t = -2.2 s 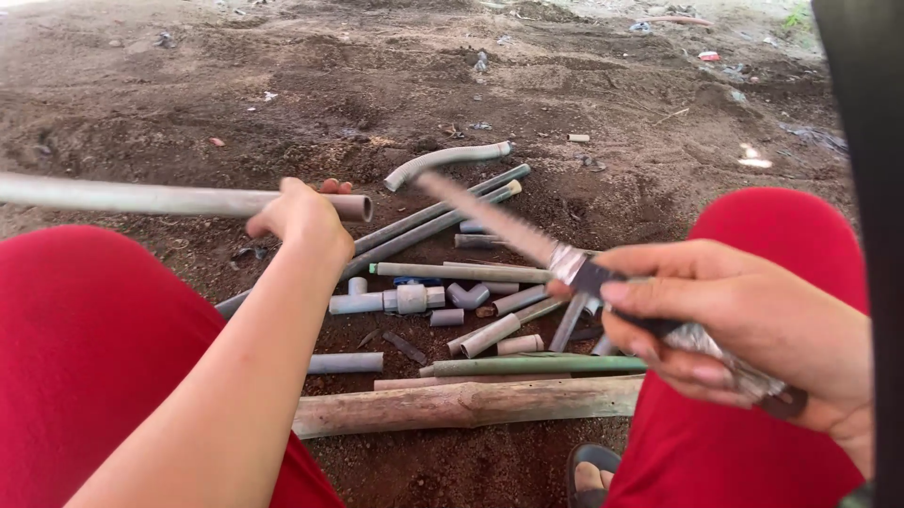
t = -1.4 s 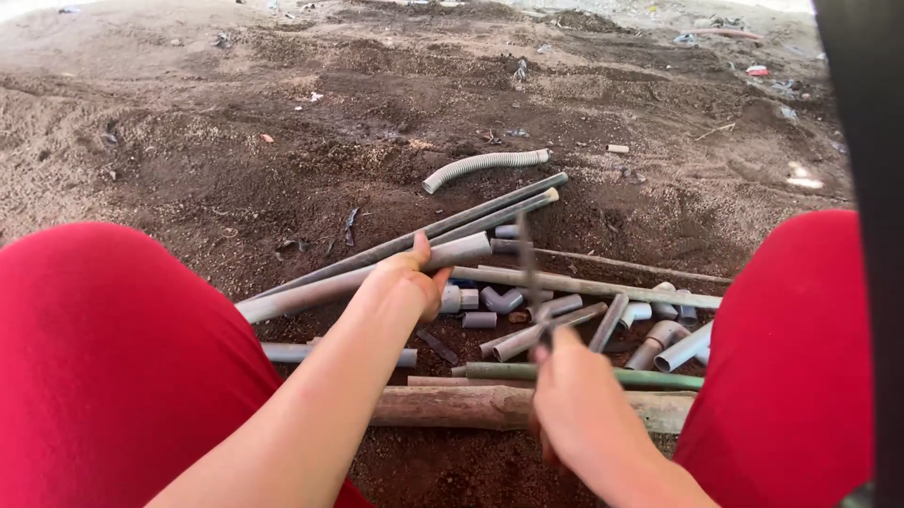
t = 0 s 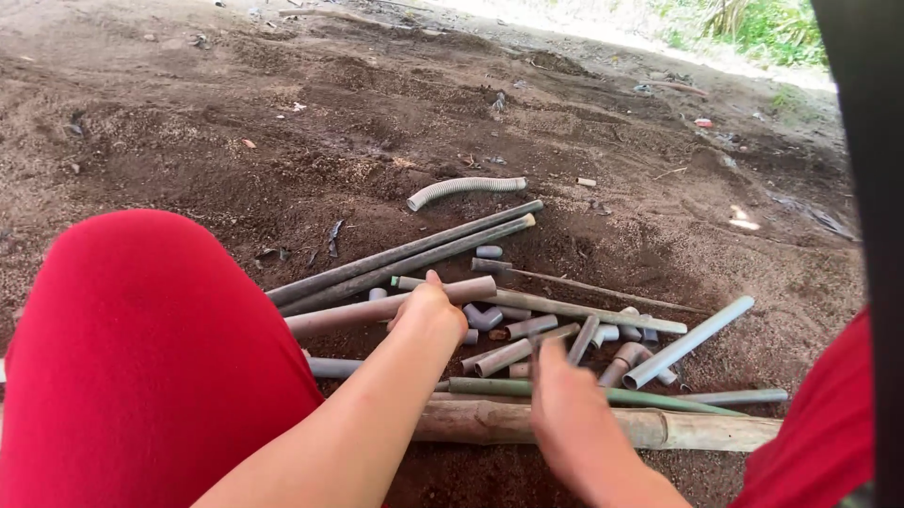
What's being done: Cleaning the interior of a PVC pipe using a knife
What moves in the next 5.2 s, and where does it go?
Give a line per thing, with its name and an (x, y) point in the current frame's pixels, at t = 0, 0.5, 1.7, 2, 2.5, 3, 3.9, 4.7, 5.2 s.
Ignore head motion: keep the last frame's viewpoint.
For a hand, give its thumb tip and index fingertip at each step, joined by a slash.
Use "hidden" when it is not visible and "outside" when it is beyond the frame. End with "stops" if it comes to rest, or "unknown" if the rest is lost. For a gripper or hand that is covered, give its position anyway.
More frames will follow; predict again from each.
long pinkish-grey PVC pipe: (360, 312) (374, 340) (346, 334) (355, 324) (368, 320) (370, 319) (376, 311) (379, 317) (381, 320)
knife with taped handle: (535, 360) (590, 308) (615, 305) (599, 334) (559, 325) (568, 332) (576, 336) (617, 335) (572, 338)
left hand: (401, 290)/(403, 312) (461, 307)/(467, 318) (551, 277)/(503, 315) (524, 260)/(482, 309) (496, 256)/(472, 292) (504, 256)/(481, 301) (520, 265)/(502, 297) (515, 263)/(503, 301) (504, 261)/(484, 294)
right hand: (545, 367)/(533, 383) (562, 319)/(564, 331) (587, 345)/(575, 327) (584, 320)/(557, 310) (555, 319)/(543, 283) (566, 307)/(545, 327) (563, 309)/(540, 269) (601, 295)/(578, 282) (563, 305)/(546, 298)

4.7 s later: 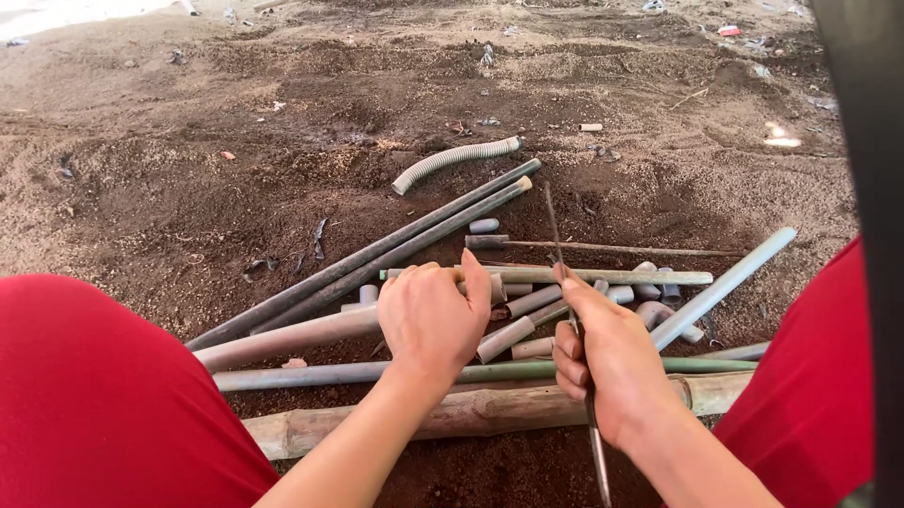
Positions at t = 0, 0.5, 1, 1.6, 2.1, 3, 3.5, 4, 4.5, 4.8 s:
long pinkish-grey PVC pipe: (332, 327) (336, 329) (335, 329) (329, 330) (308, 334) (328, 328) (327, 327) (325, 326) (326, 327) (332, 336)
knife with taped handle: (575, 325) (527, 332) (537, 339) (539, 331) (525, 335) (527, 329) (528, 330) (536, 329) (527, 331) (529, 332)
left hand: (468, 259)/(464, 298) (458, 258)/(445, 293) (454, 254)/(443, 292) (456, 247)/(443, 282) (449, 251)/(442, 279) (460, 244)/(450, 280) (457, 244)/(449, 283) (455, 244)/(448, 285) (457, 250)/(448, 292) (469, 259)/(458, 299)
right hand: (555, 285)/(534, 272) (515, 299)/(499, 293) (525, 296)/(532, 316) (526, 286)/(525, 296) (509, 291)/(509, 308) (514, 284)/(521, 297) (512, 289)/(517, 300) (525, 278)/(538, 323) (517, 283)/(512, 304) (508, 284)/(497, 295)

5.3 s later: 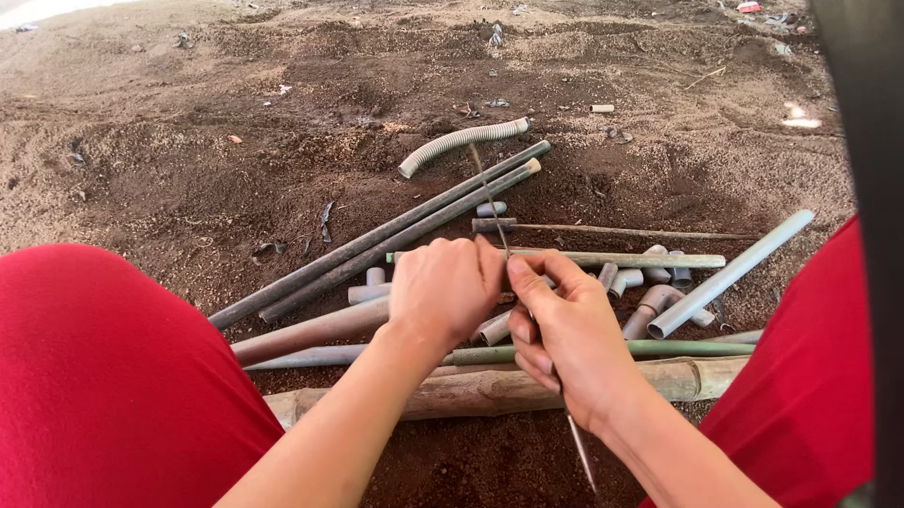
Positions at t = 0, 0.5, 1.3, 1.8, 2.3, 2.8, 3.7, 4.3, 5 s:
long pinkish-grey PVC pipe: (342, 323) (333, 299) (342, 311) (332, 304) (330, 307) (301, 316) (318, 281) (328, 270) (325, 292)
knife with taped handle: (527, 310) (518, 309) (524, 317) (517, 311) (516, 314) (506, 311) (538, 298) (521, 290) (527, 289)
left hand: (486, 242)/(471, 284) (461, 202)/(453, 261) (480, 206)/(466, 270) (477, 195)/(464, 259) (472, 195)/(465, 260) (474, 181)/(467, 209) (434, 160)/(466, 216) (434, 161)/(448, 183) (431, 175)/(443, 196)
right hand: (509, 263)/(500, 276) (496, 273)/(476, 231) (491, 277)/(470, 255) (493, 270)/(470, 238) (491, 272)/(467, 249) (490, 269)/(472, 236) (533, 242)/(495, 236) (513, 249)/(496, 244) (522, 244)/(531, 283)

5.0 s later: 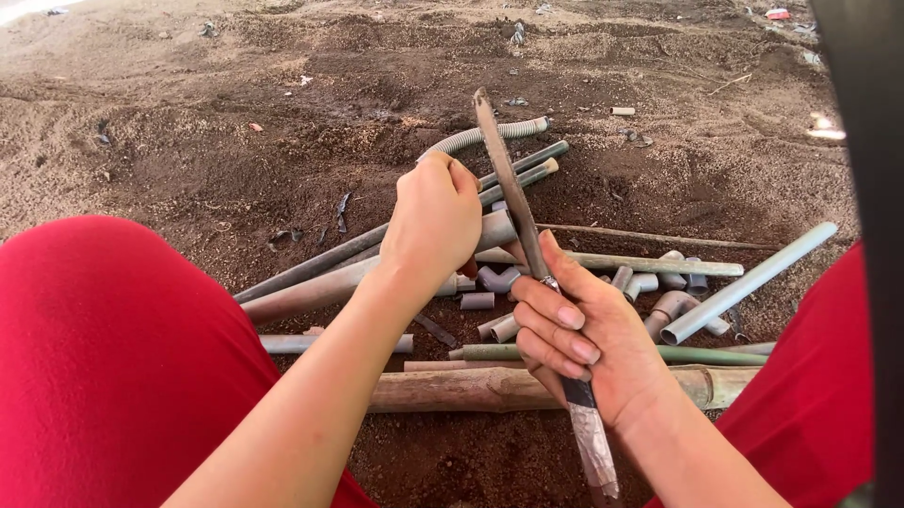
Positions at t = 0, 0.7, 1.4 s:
long pinkish-grey PVC pipe: (342, 282) (354, 275) (354, 263)
left hand: (452, 169)/(463, 190) (456, 171)/(459, 191) (463, 177)/(463, 168)
right hand: (544, 240)/(552, 280) (544, 229)/(539, 268) (549, 238)/(541, 260)

